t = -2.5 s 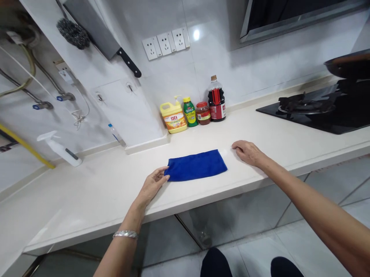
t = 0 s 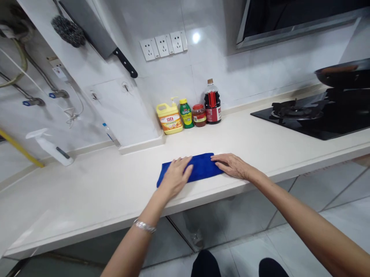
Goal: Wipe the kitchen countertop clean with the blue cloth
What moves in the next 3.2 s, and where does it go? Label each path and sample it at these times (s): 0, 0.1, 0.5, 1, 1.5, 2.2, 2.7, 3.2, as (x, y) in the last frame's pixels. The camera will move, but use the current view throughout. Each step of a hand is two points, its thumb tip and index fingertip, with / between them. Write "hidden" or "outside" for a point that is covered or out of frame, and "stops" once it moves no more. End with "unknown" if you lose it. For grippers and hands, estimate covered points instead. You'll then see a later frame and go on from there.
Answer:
blue cloth: (191, 168) (189, 170) (169, 171) (87, 205) (155, 183) (218, 156) (220, 151) (215, 155)
left hand: (192, 168)/(191, 159) (209, 167)/(206, 158) (190, 172)/(190, 162) (119, 186)/(118, 177) (179, 181)/(177, 170) (239, 166)/(235, 150) (214, 157)/(215, 151) (182, 155)/(179, 149)
right hand: (217, 164)/(210, 160) (219, 158)/(213, 155) (227, 155)/(222, 154) (225, 160)/(218, 158) (225, 155)/(218, 152) (234, 149)/(226, 148) (219, 157)/(213, 149) (212, 162)/(202, 154)

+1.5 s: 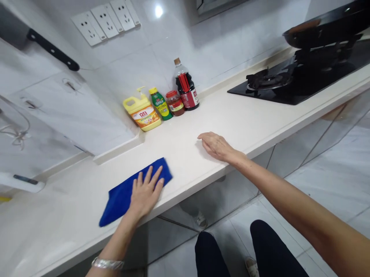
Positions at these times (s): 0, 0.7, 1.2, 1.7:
blue cloth: (136, 190) (199, 144) (199, 139) (194, 144)
left hand: (162, 180)/(159, 168) (220, 150)/(215, 134) (193, 147)/(195, 140) (163, 152)/(159, 145)
right hand: (204, 142)/(197, 140) (210, 135)/(203, 135) (199, 146)/(192, 139) (193, 152)/(182, 146)

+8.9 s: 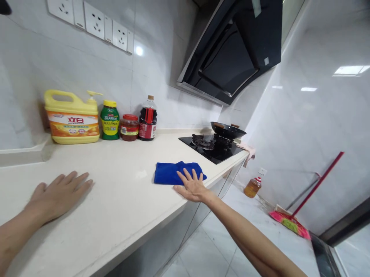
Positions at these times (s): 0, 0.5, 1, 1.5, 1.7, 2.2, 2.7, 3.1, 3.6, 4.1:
blue cloth: (179, 173) (105, 188) (92, 198) (55, 231) (52, 237) outside outside outside outside outside
right hand: (173, 186)/(178, 172) (87, 218)/(111, 185) (95, 228)/(107, 199) (165, 198)/(156, 193) (152, 192)/(145, 186) (148, 198)/(143, 192) stops

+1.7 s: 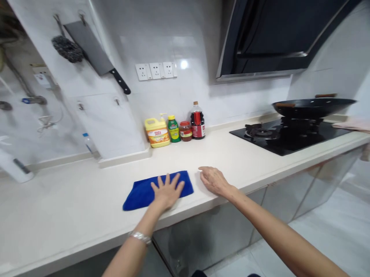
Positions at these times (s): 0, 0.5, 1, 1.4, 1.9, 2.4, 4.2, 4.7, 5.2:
blue cloth: (158, 189) (132, 184) (110, 180) (112, 174) (123, 172) (125, 175) (7, 242) (3, 261) (74, 236)

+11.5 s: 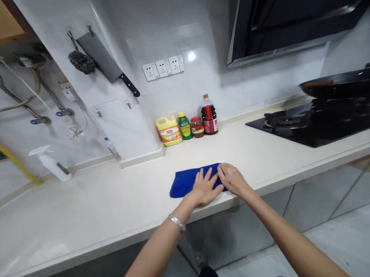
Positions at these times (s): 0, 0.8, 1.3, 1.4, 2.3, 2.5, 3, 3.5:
blue cloth: (198, 180) (196, 181) (221, 166) (240, 160) (276, 144) (263, 145) (205, 154) (199, 177)
left hand: (223, 183)/(217, 173) (163, 170)/(166, 168) (168, 172)/(168, 168) (170, 173)/(169, 168) (175, 175)/(174, 167) stops
right hand: (218, 168)/(216, 170) (191, 182)/(191, 171) (207, 171)/(204, 162) (224, 163)/(222, 156) (254, 140)/(258, 136) (243, 141)/(248, 137) (192, 156)/(194, 149) (189, 185)/(184, 174)

